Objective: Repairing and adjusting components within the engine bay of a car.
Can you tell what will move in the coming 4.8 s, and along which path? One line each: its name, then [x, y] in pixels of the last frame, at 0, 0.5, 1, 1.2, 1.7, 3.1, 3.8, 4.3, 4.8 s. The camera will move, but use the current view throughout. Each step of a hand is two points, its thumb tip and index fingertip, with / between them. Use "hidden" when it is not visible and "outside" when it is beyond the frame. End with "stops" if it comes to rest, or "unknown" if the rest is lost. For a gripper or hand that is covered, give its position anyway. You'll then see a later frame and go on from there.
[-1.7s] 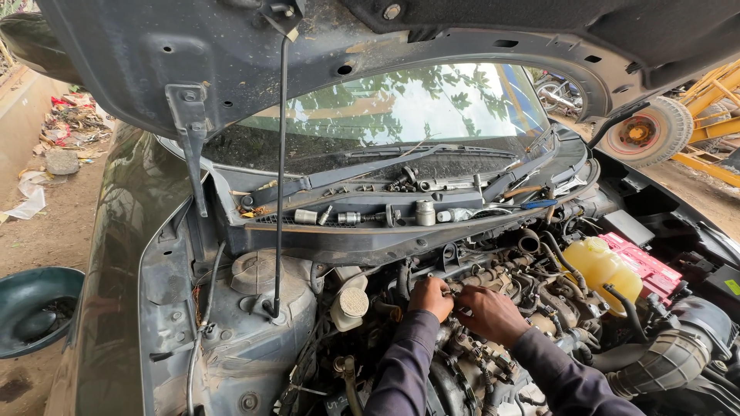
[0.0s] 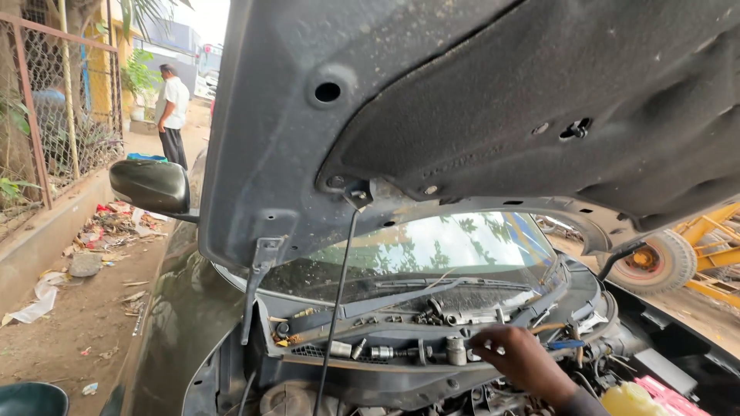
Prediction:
blue-handled ratchet wrench with socket: [548, 346] [548, 346] [548, 346] [548, 346] [548, 346] [548, 346] [548, 346] [548, 346] [560, 335]
small metal bolt: hidden [414, 312] [489, 345] [564, 411] outside outside outside hidden hidden
right hand: [474, 357]/[468, 350] [418, 319]/[417, 321] [502, 350]/[492, 340] outside outside outside outside [512, 325]/[512, 323] [512, 307]/[522, 313]

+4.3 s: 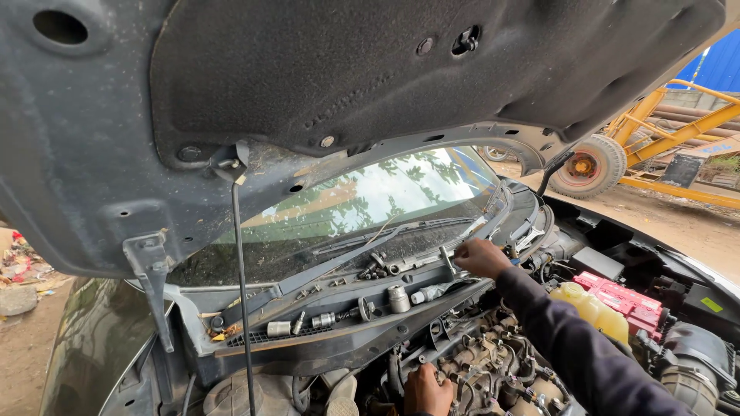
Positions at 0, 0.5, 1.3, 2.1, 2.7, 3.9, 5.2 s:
blue-handled ratchet wrench with socket: [476, 273] [493, 260] outside outside outside outside outside
left hand: [445, 380]/[432, 373] [448, 371]/[429, 364] outside outside outside [415, 415]/outside outside
right hand: [453, 260]/[455, 258] [452, 243]/[462, 247] outside outside [486, 390]/[479, 383] [456, 393]/[453, 387] [456, 392]/[471, 382]

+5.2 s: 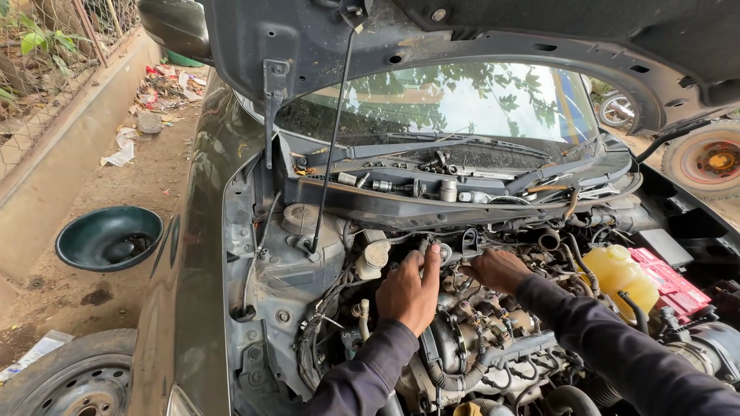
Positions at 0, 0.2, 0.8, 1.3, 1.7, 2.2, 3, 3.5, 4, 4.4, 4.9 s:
blue-handled ratchet wrench with socket: [437, 260] [439, 260] [440, 258] [439, 258] [441, 258] [444, 260] [449, 267] [453, 269] stops
left hand: [435, 247]/[425, 264] [436, 247]/[425, 263] [437, 246]/[425, 256] [436, 246]/[424, 255] [437, 243]/[427, 256] [440, 249]/[428, 262] [448, 254]/[430, 268] [448, 256]/[432, 270] [451, 258]/[437, 277] [453, 261]/[436, 275] [455, 265]/[439, 283]
right hand: [465, 276]/[480, 274] [466, 278]/[472, 272] [462, 274]/[480, 277] [462, 273]/[482, 277] [466, 274]/[473, 273] [500, 252]/[502, 250] [520, 258]/[525, 261] stops

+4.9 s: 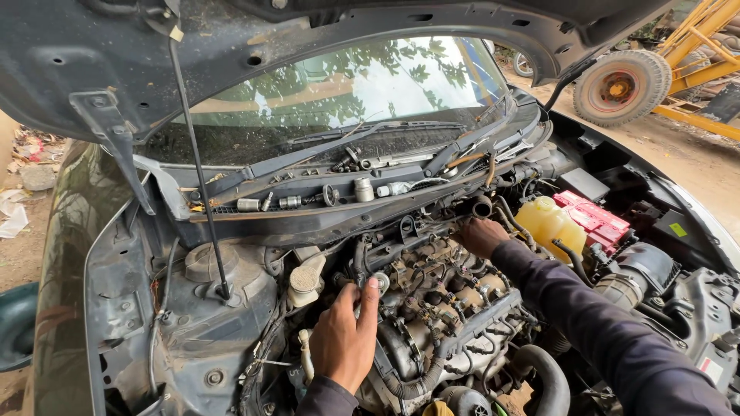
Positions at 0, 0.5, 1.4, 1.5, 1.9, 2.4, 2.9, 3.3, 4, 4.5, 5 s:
blue-handled ratchet wrench with socket: [376, 289] [379, 287] [380, 301] [386, 302] hidden hidden hidden hidden hidden hidden hidden
left hand: [373, 282]/[367, 300] [376, 280]/[369, 302] [383, 308]/[384, 306] [392, 321]/[384, 307] [444, 362]/[427, 318] [442, 350]/[415, 316] [446, 347]/[418, 321] [441, 345]/[414, 322] [446, 342]/[418, 327] [449, 380]/[425, 364] [434, 390]/[426, 384]
right hand: [457, 239]/[464, 236] [458, 239]/[462, 235] [408, 296]/[400, 285] [390, 317]/[384, 306] [478, 247]/[477, 227] [476, 246]/[472, 226] [486, 246]/[467, 226] [477, 249]/[477, 229] [474, 246]/[469, 226] [463, 233]/[473, 224] [420, 270]/[425, 256]

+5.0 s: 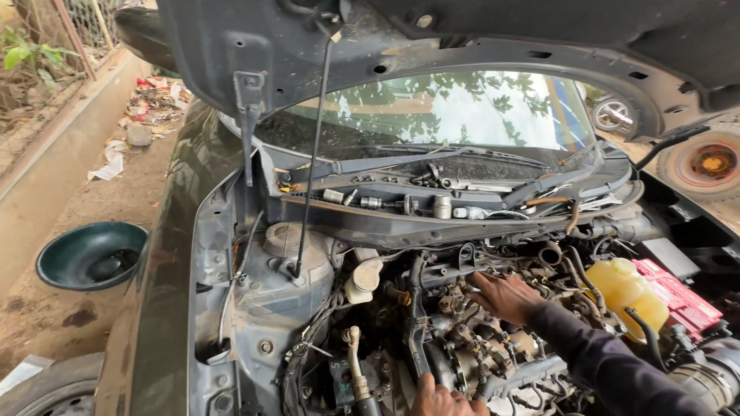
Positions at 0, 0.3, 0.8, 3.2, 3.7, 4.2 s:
left hand: outside/[458, 411] outside outside unknown
right hand: [472, 296]/[478, 284] [478, 300]/[477, 286] [467, 295]/[476, 285] [491, 264]/[486, 264] [492, 302]/[481, 288] outside

